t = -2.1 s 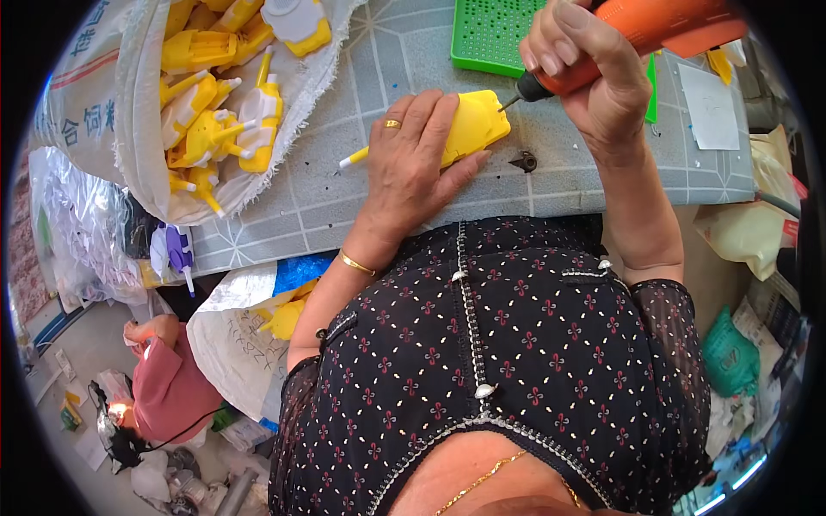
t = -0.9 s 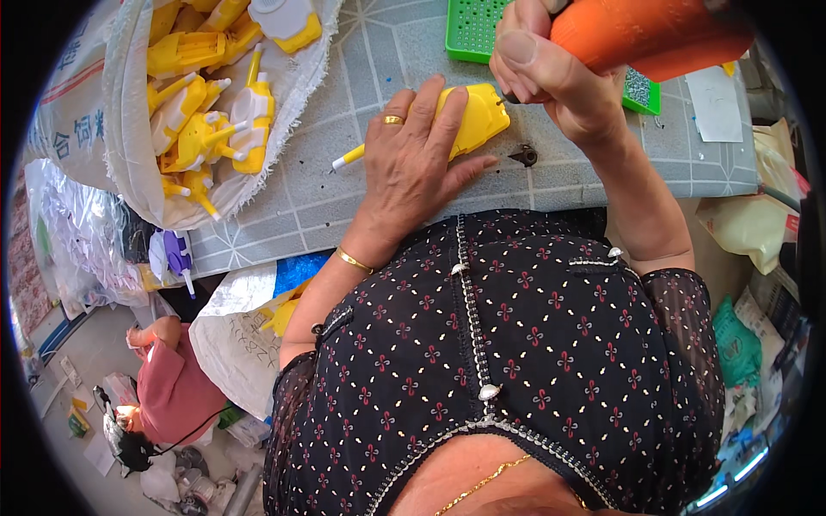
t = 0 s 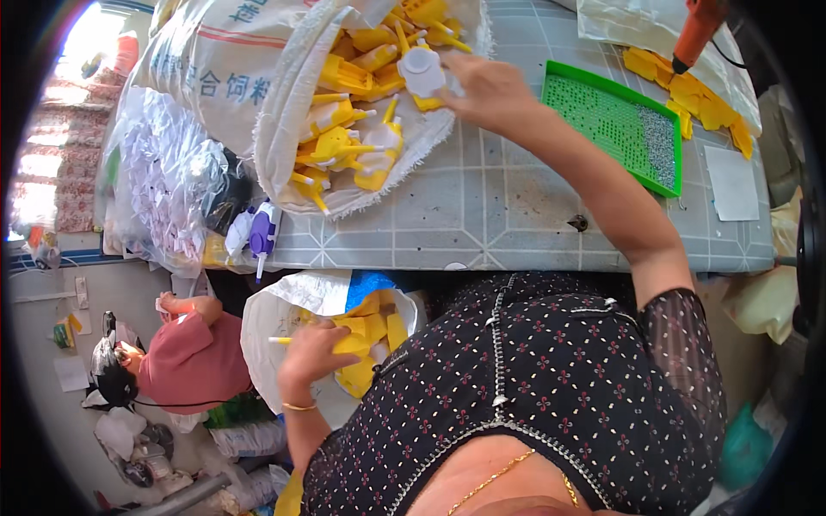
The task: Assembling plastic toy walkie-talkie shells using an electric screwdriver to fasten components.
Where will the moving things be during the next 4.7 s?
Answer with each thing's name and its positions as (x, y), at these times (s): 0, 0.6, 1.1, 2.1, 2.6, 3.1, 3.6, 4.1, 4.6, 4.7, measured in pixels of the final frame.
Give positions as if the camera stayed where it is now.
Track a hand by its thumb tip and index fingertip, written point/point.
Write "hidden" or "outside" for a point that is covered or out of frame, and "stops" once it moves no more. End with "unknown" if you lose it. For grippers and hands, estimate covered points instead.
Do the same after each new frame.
yellow toy walkie-talkie shell: (423, 75) (436, 164) (506, 191) (551, 207) (517, 209) (519, 221) (502, 203) (502, 193) (531, 203) (525, 200)
yellow battery cover: hidden hidden hidden (555, 203) (524, 222) (522, 236) (508, 212) (510, 202) (540, 202) (536, 197)
left hand: (355, 361)/(345, 334) (390, 194)/(402, 159) (452, 163)/(497, 147) (499, 172)/(531, 161) (479, 191)/(497, 166) (492, 204)/(495, 169) (477, 191)/(486, 166) (470, 184)/(481, 161) (512, 225)/(494, 177) (525, 222)/(514, 169)
right hand: (437, 90)/(445, 65) (450, 142)/(430, 159) (709, 139)/(715, 137) (583, 237)/(581, 208) (551, 253)/(532, 214) (547, 267)/(532, 227) (533, 243)/(517, 203) (518, 235)/(521, 183) (548, 219)/(548, 175) (543, 218)/(544, 173)

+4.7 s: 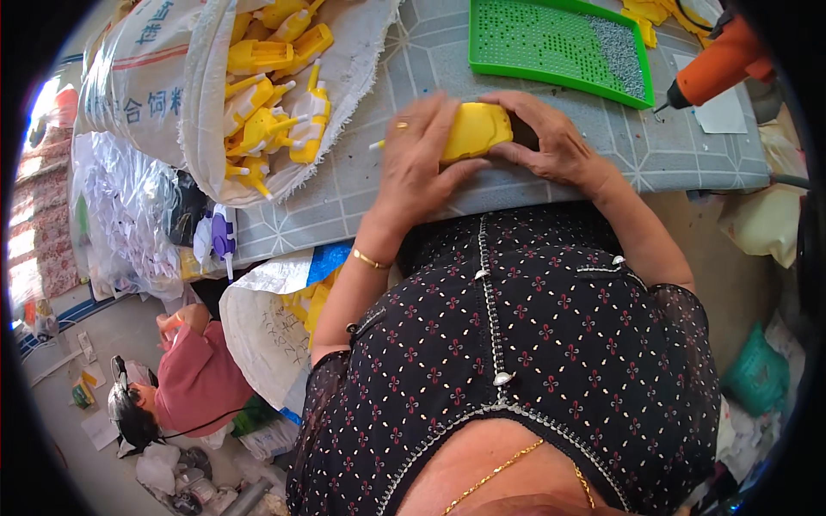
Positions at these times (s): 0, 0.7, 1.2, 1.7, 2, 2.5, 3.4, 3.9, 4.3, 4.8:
orange electric screwdriver: (720, 64) (720, 64) outside outside outside outside (566, 9) (564, 12) (575, 12) (589, 20)
yellow battery cover: (483, 129) (481, 113) (484, 115) (486, 115) (487, 115) stops
left hand: (476, 158)/(449, 102) (486, 146)/(463, 97) (488, 147)/(467, 95) (488, 150)/(468, 96) (489, 148)/(468, 96) (488, 150)/(468, 96) (492, 148)/(470, 95) (492, 154)/(505, 107) (498, 142)/(508, 102) (488, 142)/(506, 109)
right hand: (497, 151)/(486, 100) (618, 8)/outside outside outside outside outside (489, 22)/(503, 5) (485, 22)/(501, 4) (493, 14)/(510, 3) (503, 17)/(522, 3)

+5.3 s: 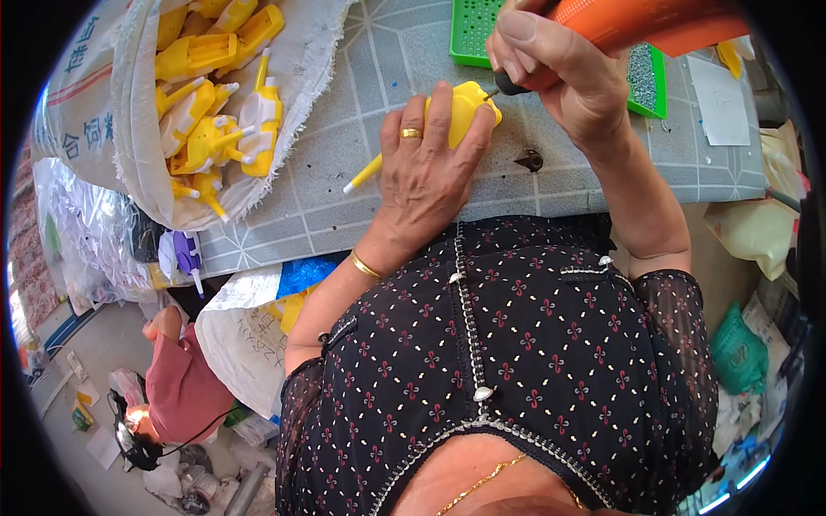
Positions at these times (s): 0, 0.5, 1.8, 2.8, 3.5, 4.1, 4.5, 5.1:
yellow toy walkie-talkie shell: (448, 125) (446, 127) (314, 304) hidden hidden hidden hidden hidden
yellow toy walkie-talkie shell: (259, 132) (259, 132) (267, 123) (383, 111) (512, 170) (430, 186) (421, 188) (412, 143)
yellow battery cover: hidden hidden hidden hidden (535, 154) (447, 202) (433, 203) (440, 151)
left hand: (476, 145)/(490, 110) (483, 148)/(465, 100) (314, 336)/(294, 308) (318, 78)/(386, 62) (450, 89)/(517, 98) (348, 123)/(427, 92) (337, 139)/(419, 101) (331, 124)/(388, 91)
right hand: (497, 18)/(522, 1) (483, 41)/(510, 32) (290, 76)/(265, 73) (710, 50)/(705, 29) (571, 149)/(538, 120) (475, 233)/(463, 173) (469, 235)/(451, 205) (452, 182)/(436, 118)

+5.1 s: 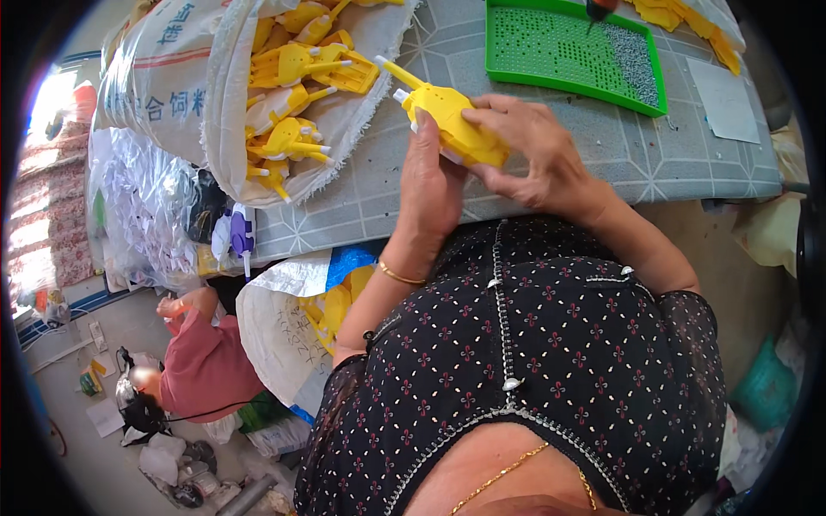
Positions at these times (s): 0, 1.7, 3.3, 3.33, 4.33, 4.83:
orange electric screwdriver: (601, 6) outside (587, 15) (585, 13) (581, 17) (579, 19)
yellow toy walkie-talkie shell: (454, 126) (489, 130) (491, 129) (491, 129) (487, 122) (487, 122)
yellow battery cover: (476, 139) (508, 121) (509, 120) (508, 121) (505, 113) (505, 113)
left hand: (394, 112)/(438, 95) (512, 152)/(492, 101) (515, 152)/(495, 99) (514, 152)/(495, 99) (517, 138)/(502, 130) (521, 134)/(505, 134)
right hand: (487, 167)/(473, 112) outside (528, 21)/(544, 10) (530, 20)/(546, 10) (556, 10)/outside (534, 21)/(548, 8)

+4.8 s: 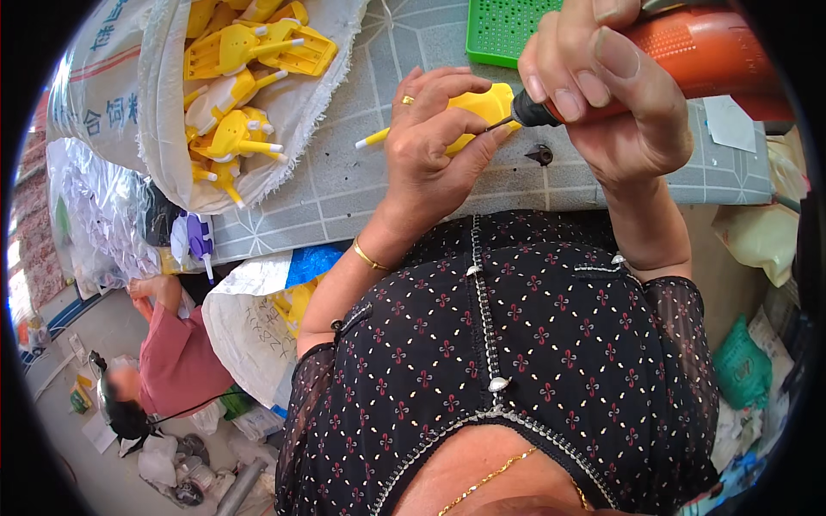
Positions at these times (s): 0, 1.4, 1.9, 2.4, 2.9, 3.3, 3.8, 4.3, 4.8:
orange electric screwdriver: (671, 62) (639, 36) (640, 41) (616, 13) hidden hidden hidden hidden hidden
yellow toy walkie-talkie shell: (465, 117) (470, 120) (472, 120) (468, 114) (331, 146) (294, 327) (314, 345) (294, 301) hidden
yellow toy walkie-talkie shell: (301, 49) (301, 49) (301, 49) (301, 49) (301, 49) (301, 49) (310, 42) (327, 10) (346, 150)
left hand: (506, 134)/(486, 133) (504, 143)/(486, 93) (503, 142)/(484, 91) (504, 141)/(489, 88) (386, 156)/(362, 126) (319, 332)/(298, 306) (329, 355)/(318, 331) (310, 303)/(289, 282) (317, 164)/(341, 113)
right hand: (574, 25)/(586, 1) (558, 14)/(573, 3) (537, 22)/(574, 32) (498, 28)/(522, 31) outside (544, 15)/(556, 10) (336, 26)/(345, 18) (358, 1)/(360, 21) (406, 154)/(407, 138)

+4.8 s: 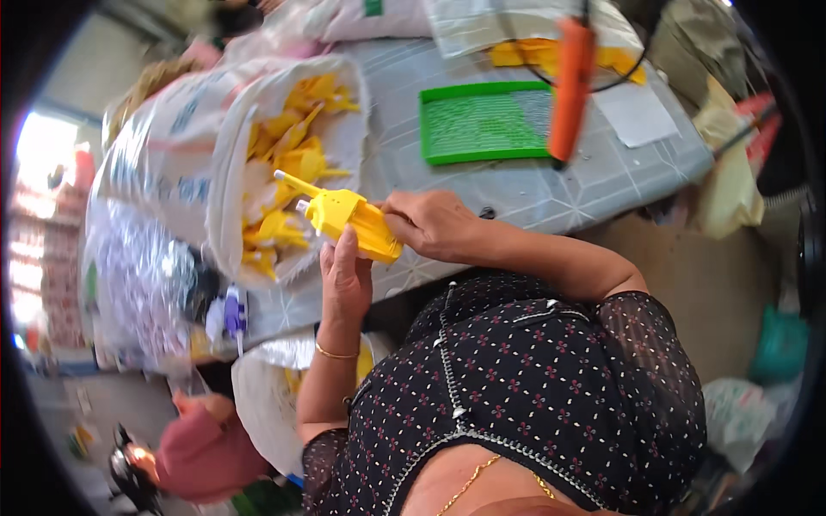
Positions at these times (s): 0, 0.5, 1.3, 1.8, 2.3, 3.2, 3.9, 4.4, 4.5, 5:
orange electric screwdriver: (570, 88) (570, 88) (570, 88) (570, 88) (570, 88) (570, 88) (570, 88) (451, 60) stops
yellow toy walkie-talkie shell: (354, 223) (418, 208) (456, 202) (425, 227) (416, 214) (433, 218) (437, 214) stops
yellow battery cover: hidden hidden (489, 171) (432, 210) (441, 214) (452, 215) (452, 207) stops
left hand: (337, 230)/(350, 205) (390, 201)/(412, 183) (459, 216)/(444, 175) (422, 241)/(426, 198) (426, 239)/(396, 187) (453, 235)/(431, 189) (458, 227)/(436, 191) stops
right hand: (389, 221)/(390, 215) (567, 67)/(579, 68) (513, 172)/(503, 141) (455, 232)/(442, 193) (462, 239)/(452, 199) (467, 227)/(448, 195) (554, 102)/(572, 71) (455, 44)/(468, 23) (464, 41)/(480, 24) (468, 73)/(478, 62)

